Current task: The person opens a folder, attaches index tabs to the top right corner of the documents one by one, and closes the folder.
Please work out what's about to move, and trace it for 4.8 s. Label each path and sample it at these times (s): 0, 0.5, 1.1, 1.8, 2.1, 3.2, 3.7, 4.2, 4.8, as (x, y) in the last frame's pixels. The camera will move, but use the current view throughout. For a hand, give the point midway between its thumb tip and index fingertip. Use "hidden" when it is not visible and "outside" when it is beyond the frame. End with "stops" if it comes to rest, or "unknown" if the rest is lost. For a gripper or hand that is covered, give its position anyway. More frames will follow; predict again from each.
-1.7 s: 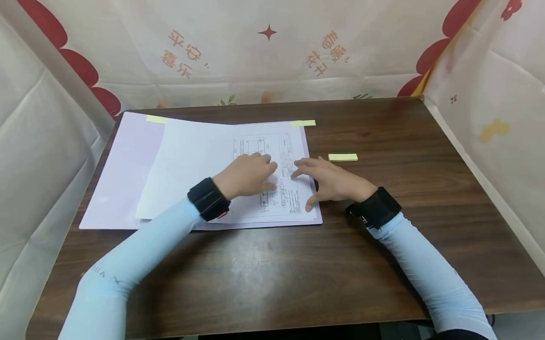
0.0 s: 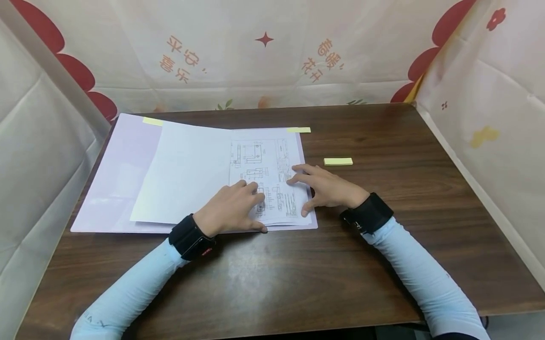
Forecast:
white sheet with technical drawing: (269, 175) (269, 175) (269, 174) (263, 170) (261, 167) (216, 154) (190, 170) (184, 172) (184, 170)
yellow index tab: (299, 130) (299, 130) (299, 130) (299, 130) (299, 130) (212, 72) (157, 120) (150, 113) (149, 116)
left hand: (274, 216) (273, 214) (273, 213) (265, 201) (261, 197) (213, 217) (199, 226) (203, 235) (239, 221)
right hand: (304, 200) (302, 197) (299, 193) (315, 172) (295, 191) (253, 177) (247, 176) (243, 177) (243, 177)

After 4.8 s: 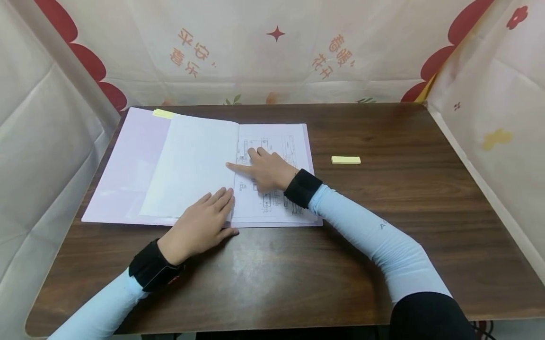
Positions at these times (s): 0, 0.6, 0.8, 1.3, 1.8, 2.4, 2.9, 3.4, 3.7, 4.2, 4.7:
left hand: (245, 216) (247, 217) (246, 217) (246, 217) (248, 218) (241, 213) (243, 212) (247, 213) (254, 213) (251, 210) (254, 208)
right hand: (250, 173) (243, 183) (242, 174) (237, 155) (236, 142) (244, 135) (271, 138) (346, 150) (346, 159) stops

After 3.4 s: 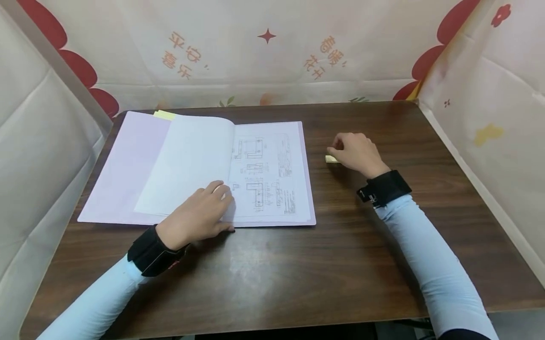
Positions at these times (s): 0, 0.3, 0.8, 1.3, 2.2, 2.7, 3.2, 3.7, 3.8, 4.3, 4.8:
left hand: (241, 214) (249, 214) (246, 211) (248, 209) (275, 198) (310, 187) (333, 176) (336, 178) stops
right hand: (339, 150) (339, 158) (338, 159) (339, 157) (339, 159) (340, 156) (346, 153) (352, 150) (352, 150) (352, 155) (361, 154)

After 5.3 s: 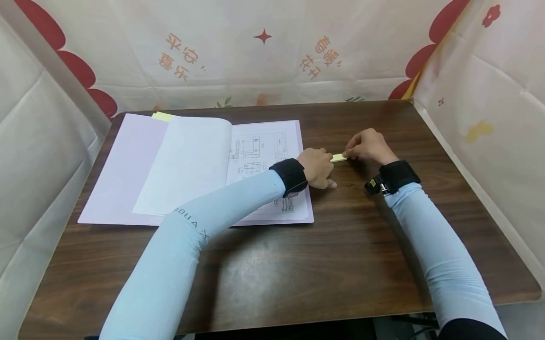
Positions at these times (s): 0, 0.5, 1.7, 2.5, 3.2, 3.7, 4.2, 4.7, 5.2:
yellow index tab: (343, 155) (357, 150) (324, 125) hidden hidden hidden hidden hidden hidden
left hand: (337, 181) (338, 176) (287, 154) (293, 164) stops
right hand: (354, 152) (366, 148) (322, 131) (292, 125) (291, 124) (295, 128) (297, 128) (296, 129) (301, 127)

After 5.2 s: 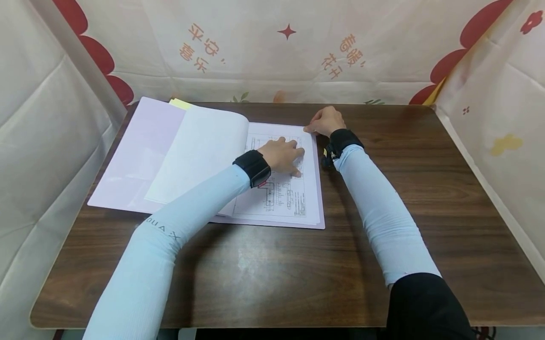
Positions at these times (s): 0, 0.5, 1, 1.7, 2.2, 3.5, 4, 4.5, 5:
white sheet with technical drawing: (280, 180) (280, 180) (280, 180) (280, 180) (280, 180) (287, 168) (286, 165) (284, 164) (271, 153)
yellow index tab: hidden (309, 130) (319, 128) (319, 128) (319, 128) (319, 128) (319, 128) (319, 128) (316, 113)
left hand: (311, 164) (311, 165) (312, 164) (305, 176) (290, 193) (289, 205) (281, 199) (275, 189) (249, 189)
right hand: (319, 127) (326, 126) (343, 132) (326, 173) (316, 193) (312, 196) (320, 171) (300, 192) (272, 195)

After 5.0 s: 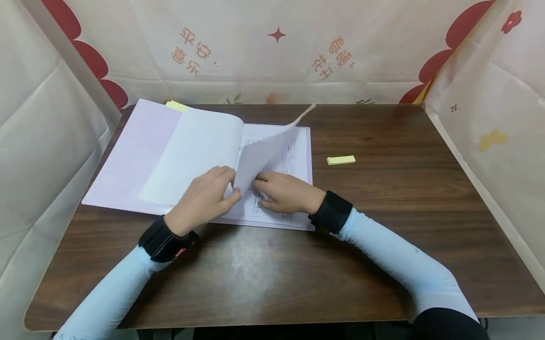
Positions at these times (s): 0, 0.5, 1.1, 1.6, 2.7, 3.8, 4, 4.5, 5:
white sheet with technical drawing: (261, 153) (223, 148) (197, 160) (192, 159) stops
yellow index tab: (305, 113) (221, 70) (175, 105) (175, 93) (161, 111) stops
left hand: (242, 189) (206, 199) (191, 211) (199, 215) (242, 203) (239, 206) (239, 206) (237, 209) (243, 228)
right hand: (264, 195) (254, 177) (248, 175) (251, 175) (240, 180) (232, 139) (234, 136) stops

